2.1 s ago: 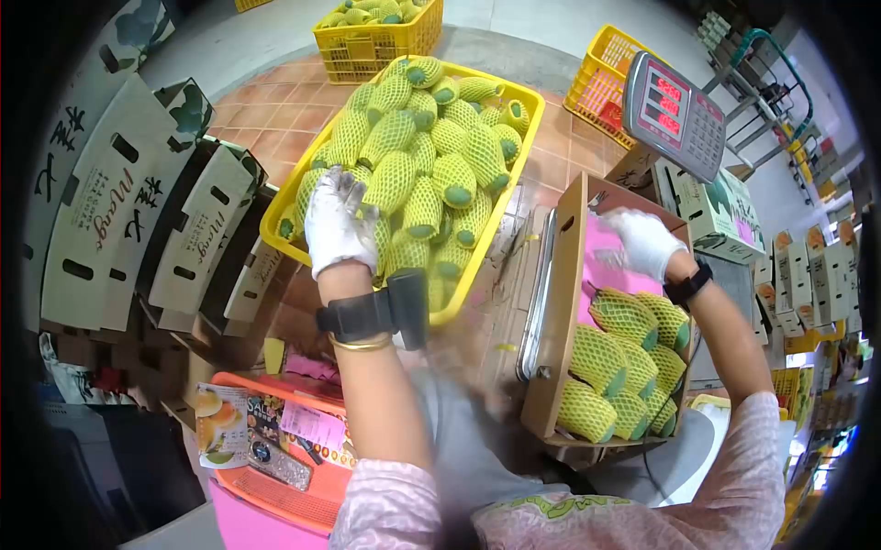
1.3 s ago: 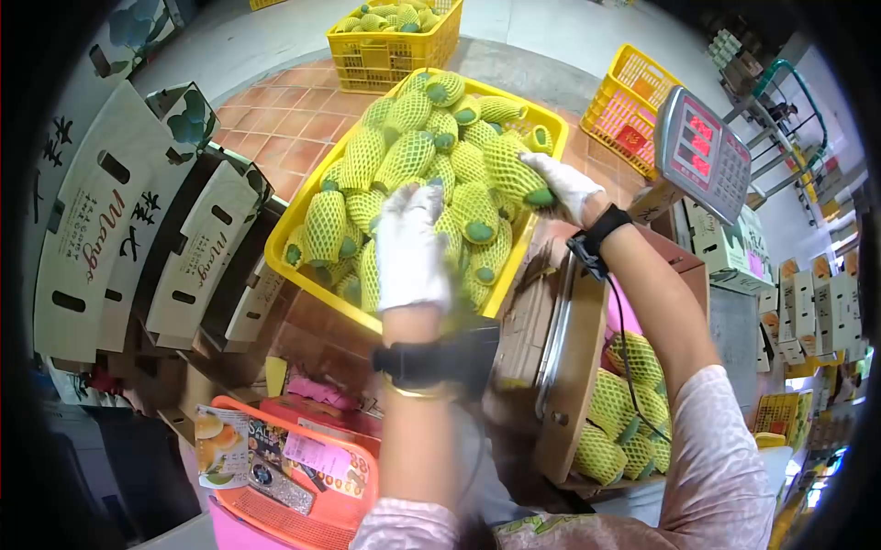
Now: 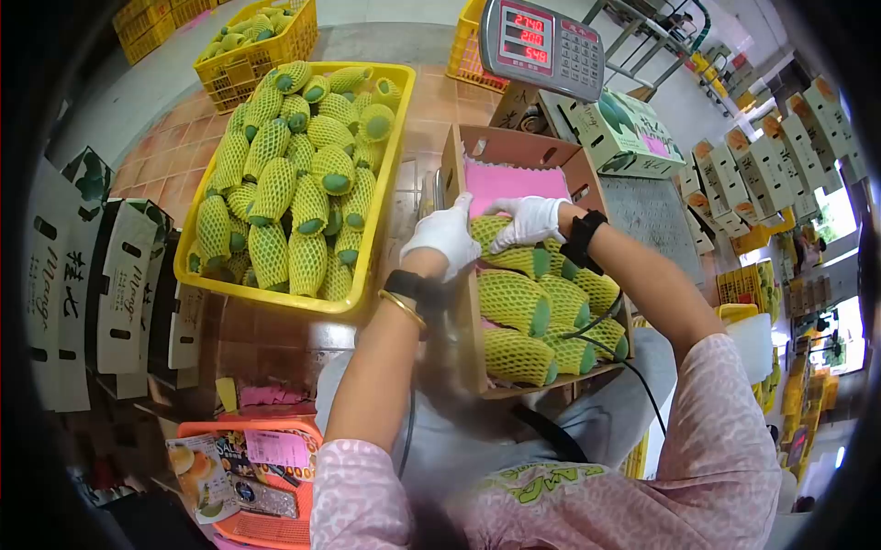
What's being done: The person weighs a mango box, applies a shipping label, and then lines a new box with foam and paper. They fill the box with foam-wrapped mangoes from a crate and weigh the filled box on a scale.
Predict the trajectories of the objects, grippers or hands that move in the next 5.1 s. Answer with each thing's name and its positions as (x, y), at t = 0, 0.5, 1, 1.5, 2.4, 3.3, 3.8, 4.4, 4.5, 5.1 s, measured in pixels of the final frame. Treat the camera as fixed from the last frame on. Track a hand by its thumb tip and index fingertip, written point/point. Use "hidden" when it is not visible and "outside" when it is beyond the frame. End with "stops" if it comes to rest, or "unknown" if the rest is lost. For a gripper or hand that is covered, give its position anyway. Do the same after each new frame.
mango in yellow foam net: (501, 235) (501, 256) stops
mango in yellow foam net: (268, 256) (268, 256) (268, 256) (268, 256) (268, 256) (267, 242) (251, 225) (526, 176) (537, 219) (578, 182)
left hand: (471, 248)/(463, 195) (472, 249)/(467, 197) (466, 235)/(460, 204) (444, 210)/(431, 181) (438, 206)/(420, 182) (291, 242)/(244, 246) (274, 239)/(253, 219) (493, 142)/(499, 144) (492, 150)/(495, 146) (473, 208)/(446, 164)
right hand: (493, 250)/(485, 214) (470, 252)/(470, 225) (658, 201)/(652, 185) (496, 264)/(503, 223) (480, 242)/(495, 228) (591, 246)/(600, 208) (654, 288)/(657, 262) (531, 210)/(523, 161) (550, 212)/(524, 200) (571, 198)/(556, 161)

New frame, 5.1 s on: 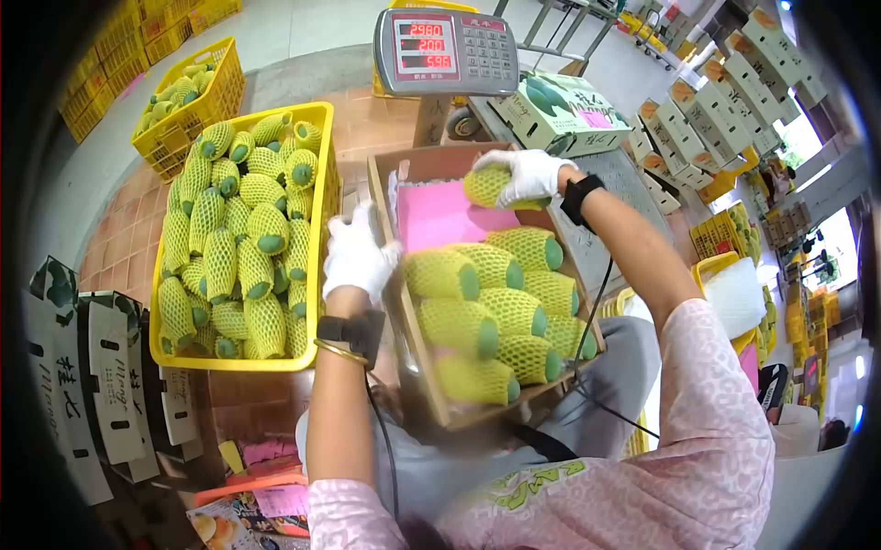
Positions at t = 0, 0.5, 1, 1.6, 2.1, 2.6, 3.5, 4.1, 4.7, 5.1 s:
mango in yellow foam net: (504, 187) (506, 208) (500, 208) (513, 207) stops
mango in yellow foam net: (268, 228) (268, 228) (268, 228) (269, 218) (277, 231) (413, 211) (459, 222) (468, 224) stops
mango in yellow foam net: (255, 268) (255, 268) (255, 268) (255, 268) (255, 268) (255, 268) (255, 268) (255, 268) (251, 260) (260, 236)
left hand: (398, 244)/(363, 204) (400, 257)/(385, 209) (340, 276)/(322, 261) (238, 227)/(220, 219) (240, 214)/(250, 202) (357, 190)/(381, 177) (320, 238)/(315, 242) (200, 259)/(202, 257) (144, 300)/(149, 291) (184, 252)/(191, 258)
right hand: (502, 204)/(479, 168) (497, 219)/(491, 189) (474, 207)/(472, 174) (268, 230)/(288, 205) (307, 259)/(244, 181) (431, 252)/(392, 154) (459, 242)/(440, 206) (408, 197)/(400, 161) (242, 287)/(254, 236) (274, 256)/(259, 191)

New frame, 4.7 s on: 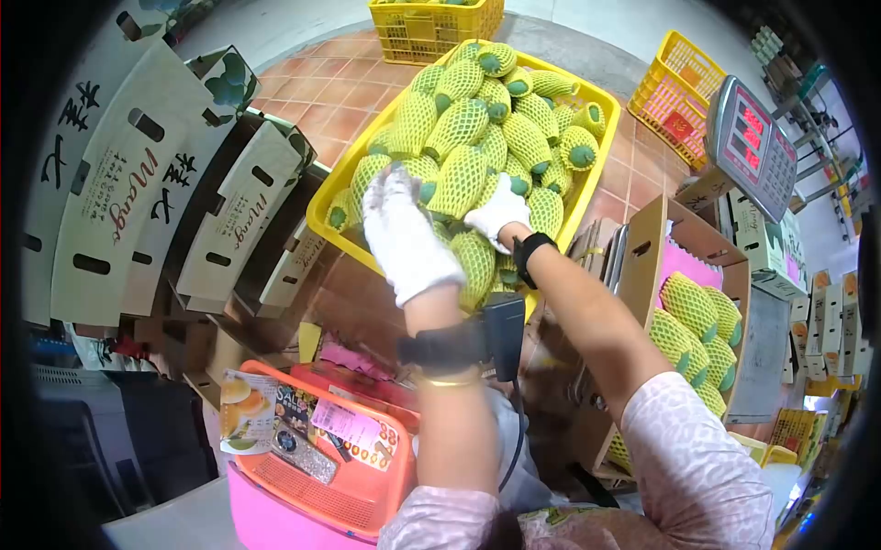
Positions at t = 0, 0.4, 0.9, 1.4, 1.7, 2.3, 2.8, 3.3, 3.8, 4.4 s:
mango in yellow foam net: (493, 201) (559, 201) (692, 291) (698, 290) (697, 264) (655, 284) (665, 286) stops
left hand: (390, 174)/(389, 164) (487, 162)/(468, 167) (706, 256)/(695, 224) (695, 238)/(704, 239) (644, 187)/(647, 196) (659, 195)/(655, 200) (637, 201)/(634, 209) (655, 293)/(650, 276) (673, 397)/(685, 342) (497, 284)/(470, 249)
right hand: (470, 220)/(507, 179) (572, 237)/(577, 157) (691, 344)/(725, 224) (695, 350)/(737, 227) (698, 294)/(698, 235) (652, 288)/(655, 256) (667, 288)/(678, 244) (728, 549)/(735, 534) (714, 484)/(736, 458) (719, 463)/(732, 453)

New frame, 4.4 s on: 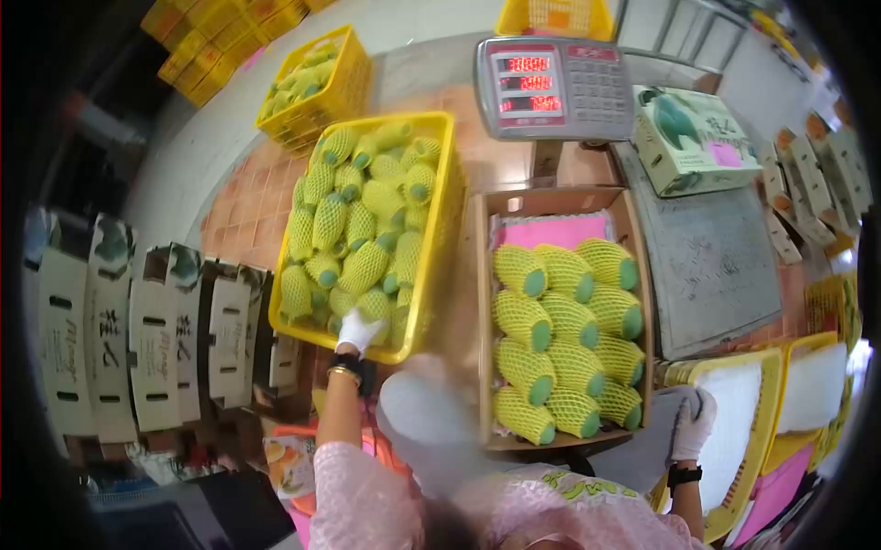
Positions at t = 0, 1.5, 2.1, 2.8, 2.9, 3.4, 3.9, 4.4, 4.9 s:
mango in yellow foam net: (372, 312) (573, 346) stops
mango in yellow foam net: (363, 268) (358, 261) (399, 255) (556, 286) stops
mango in yellow foam net: (296, 293) (296, 293) (296, 293) (296, 293) (296, 293) (296, 293) (296, 293) (293, 280) (453, 350)
left hand: (387, 322)/(365, 304) (384, 255)/(358, 239) (404, 272)/(397, 257) (550, 292)/(527, 248) (489, 286)/(468, 252) (331, 362)/(331, 361) (346, 294)/(322, 298) (304, 282)/(272, 282) (455, 393)/(431, 325)
right hand: (686, 405)/(700, 390) (693, 398)/(703, 389) (690, 399)/(700, 388) (691, 400)/(702, 390) (689, 401)/(700, 392) (691, 395)/(701, 385) (697, 392)/(704, 383) (692, 387)/(699, 379) (688, 392)/(698, 383)

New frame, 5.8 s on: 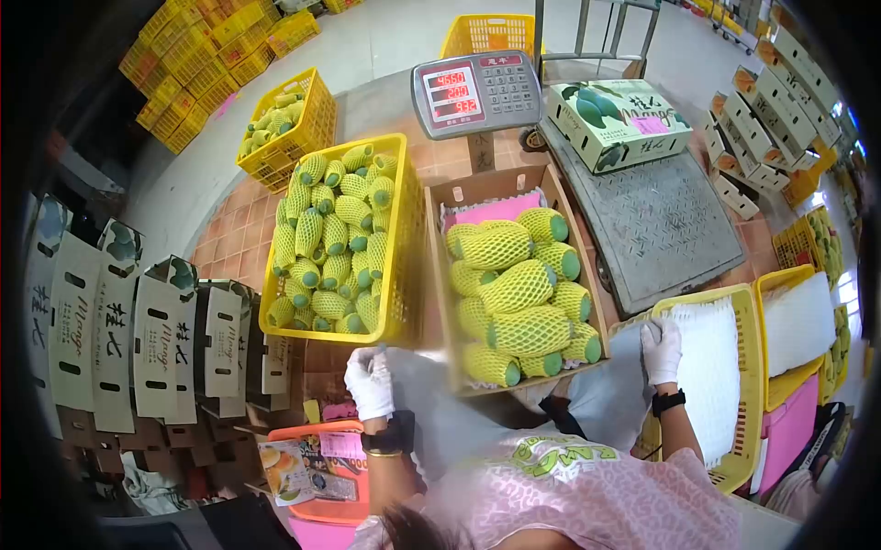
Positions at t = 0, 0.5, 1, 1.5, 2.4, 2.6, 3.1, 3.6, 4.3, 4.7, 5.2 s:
mango in yellow foam net: (352, 210) (352, 210) (352, 210) (352, 210) (352, 210) (352, 210) (352, 210) (354, 212) (344, 206) (557, 216) (554, 235)
left hand: (383, 349)/(381, 353) (389, 348)/(386, 347) (396, 344)/(389, 347) (402, 344)/(396, 342) (406, 336)/(402, 333) (406, 336)/(401, 333) (366, 258)/(355, 260) (365, 213)/(350, 219) (351, 211)/(341, 207) (556, 231)/(543, 189) (561, 231)/(538, 203)

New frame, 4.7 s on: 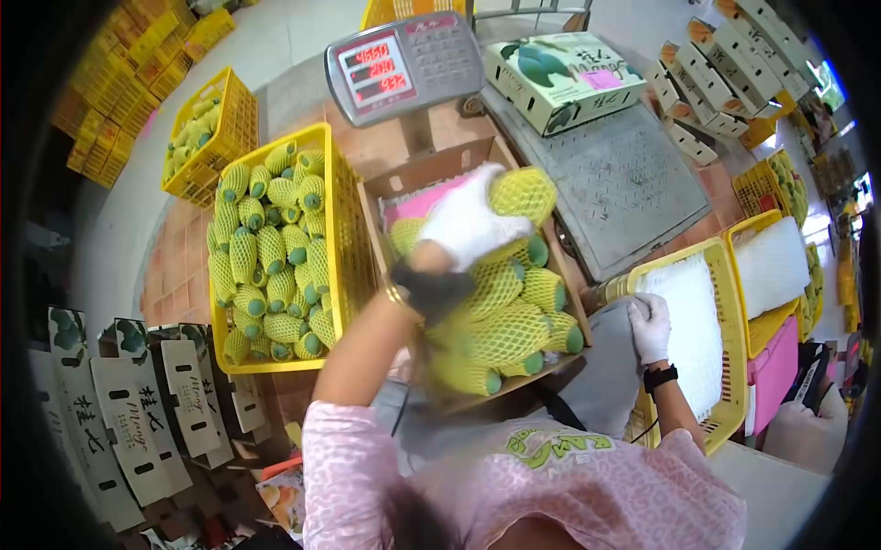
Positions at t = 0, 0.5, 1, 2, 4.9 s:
mango in yellow foam net: (518, 201) (517, 220) stops
left hand: (523, 225)/(499, 173) (526, 221)/(493, 187) (382, 402)/(342, 381) (380, 398)/(340, 377) unknown
right hand: (634, 308)/(642, 297) (632, 311)/(642, 301) (630, 312)/(638, 301) (522, 250)/(510, 218) unknown

